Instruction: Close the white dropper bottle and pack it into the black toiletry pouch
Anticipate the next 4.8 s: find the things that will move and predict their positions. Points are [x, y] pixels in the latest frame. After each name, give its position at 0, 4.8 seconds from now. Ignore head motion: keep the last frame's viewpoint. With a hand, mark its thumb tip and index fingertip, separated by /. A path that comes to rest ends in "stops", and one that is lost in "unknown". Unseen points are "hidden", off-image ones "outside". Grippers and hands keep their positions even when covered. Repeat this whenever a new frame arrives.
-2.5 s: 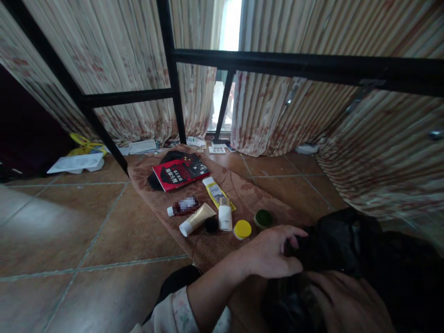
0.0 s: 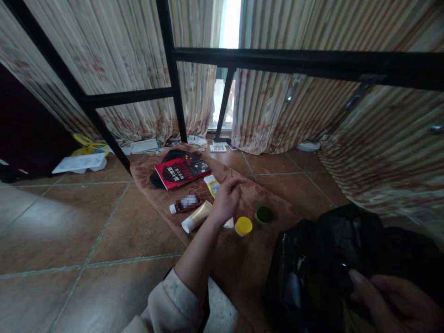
flat white bottle with metallic top: [229, 221] [242, 195]
left hand: [240, 188]/[248, 185] [250, 198]/[247, 199]

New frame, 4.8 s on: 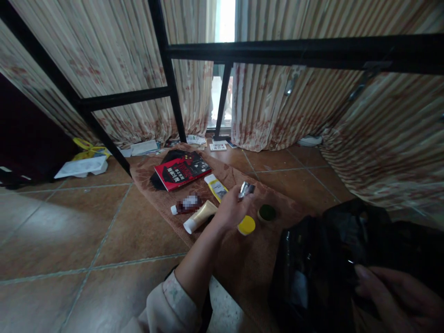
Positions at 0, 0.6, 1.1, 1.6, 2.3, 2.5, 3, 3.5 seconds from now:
flat white bottle with metallic top: [243, 193] [231, 202] stops
dark red bottle with white cap: [187, 204] [187, 204] [190, 201] [205, 182] stops
small dark jar with black lid: hidden [216, 222] [216, 222] [216, 222] [216, 222] [217, 222] [325, 222] [345, 249]
left hand: [252, 196]/[249, 198] [224, 195]/[221, 185] [183, 211]/[190, 195] [206, 190]/[212, 180] [220, 227]/[227, 210] [215, 232]/[223, 219] [329, 214]/[322, 199] [342, 269]/[351, 231]

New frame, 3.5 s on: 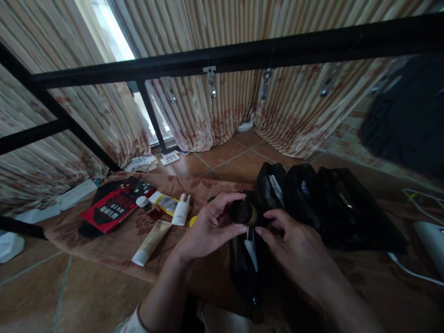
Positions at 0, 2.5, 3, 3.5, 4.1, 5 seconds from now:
small dark jar with black lid: [242, 214] hidden [262, 227] [260, 228] [257, 230] [254, 242]
left hand: [246, 229]/[246, 197] [238, 218]/[248, 201] [238, 218]/[249, 200] [236, 220]/[247, 200] [224, 237]/[239, 201] [226, 236]/[239, 202]

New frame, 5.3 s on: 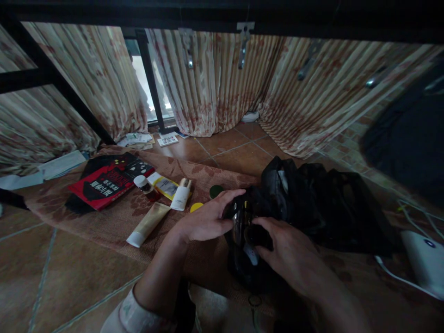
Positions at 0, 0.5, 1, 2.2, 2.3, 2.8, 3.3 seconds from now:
black toiletry pouch: [250, 252] [244, 241] [243, 233] [248, 247] stops
small dark jar with black lid: [258, 235] [257, 227] [260, 220] [259, 207] [261, 206] [260, 203] [254, 207]
left hand: [230, 225]/[249, 194] [234, 207]/[243, 189] [229, 198]/[240, 184] [257, 223]/[262, 190] [259, 224]/[263, 193] [257, 217]/[252, 193] [255, 218]/[257, 196]
right hand: [261, 245]/[249, 229] [260, 238]/[251, 219] [261, 230]/[255, 209] [261, 219]/[264, 194] [264, 216]/[263, 193] [257, 215]/[261, 194] [258, 219]/[259, 198]

